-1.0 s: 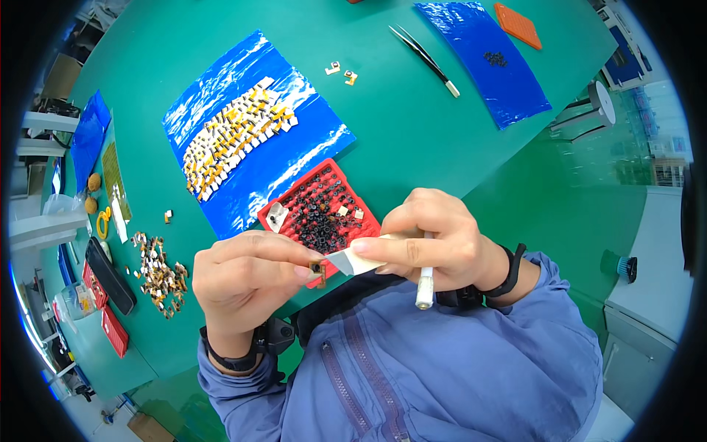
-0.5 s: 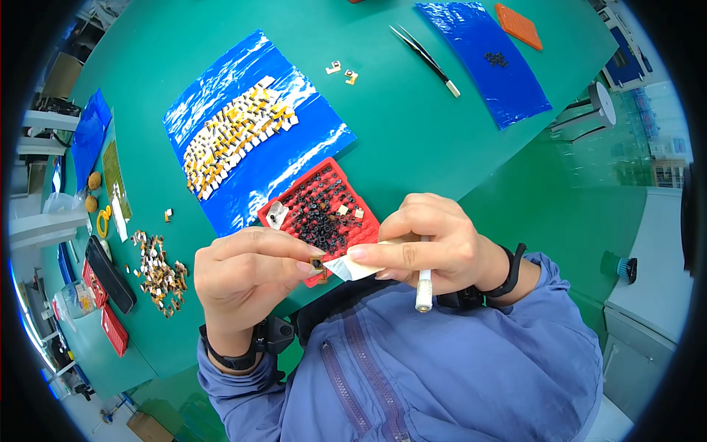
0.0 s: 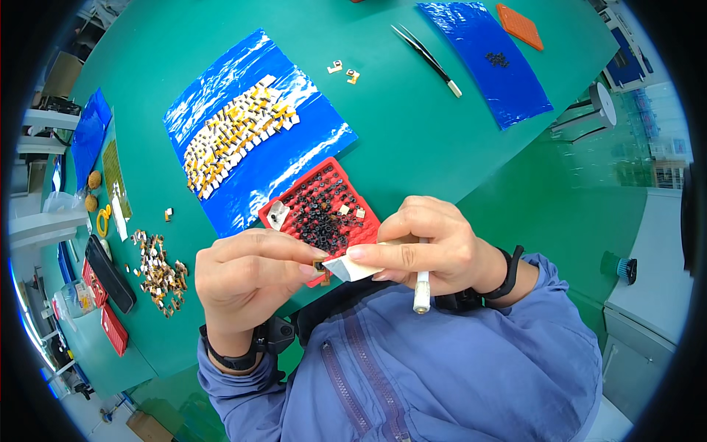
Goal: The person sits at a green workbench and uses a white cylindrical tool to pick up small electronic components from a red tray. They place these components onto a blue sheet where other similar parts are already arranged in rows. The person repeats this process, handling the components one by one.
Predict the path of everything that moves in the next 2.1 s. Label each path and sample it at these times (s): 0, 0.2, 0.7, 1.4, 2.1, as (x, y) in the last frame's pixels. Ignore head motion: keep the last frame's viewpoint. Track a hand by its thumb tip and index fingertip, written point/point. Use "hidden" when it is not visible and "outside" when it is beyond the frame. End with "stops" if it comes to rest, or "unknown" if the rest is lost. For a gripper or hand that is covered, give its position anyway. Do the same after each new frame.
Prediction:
small camera module with flex cable: (319, 269) (318, 270) (314, 268) (305, 256) (306, 231)
blade with white taped handle: (351, 267) (350, 272) (354, 264) (350, 247) (406, 115)
white cylindrical pen tool: (422, 287) (422, 289) (430, 284) (415, 268) (429, 153)
left hand: (314, 272)/(306, 271) (314, 273)/(302, 274) (309, 271)/(299, 270) (299, 261)/(295, 262) (301, 238)/(294, 231)
right hand: (377, 282)/(354, 255) (375, 284)/(350, 259) (368, 276)/(343, 250) (365, 262)/(346, 238) (425, 144)/(415, 101)

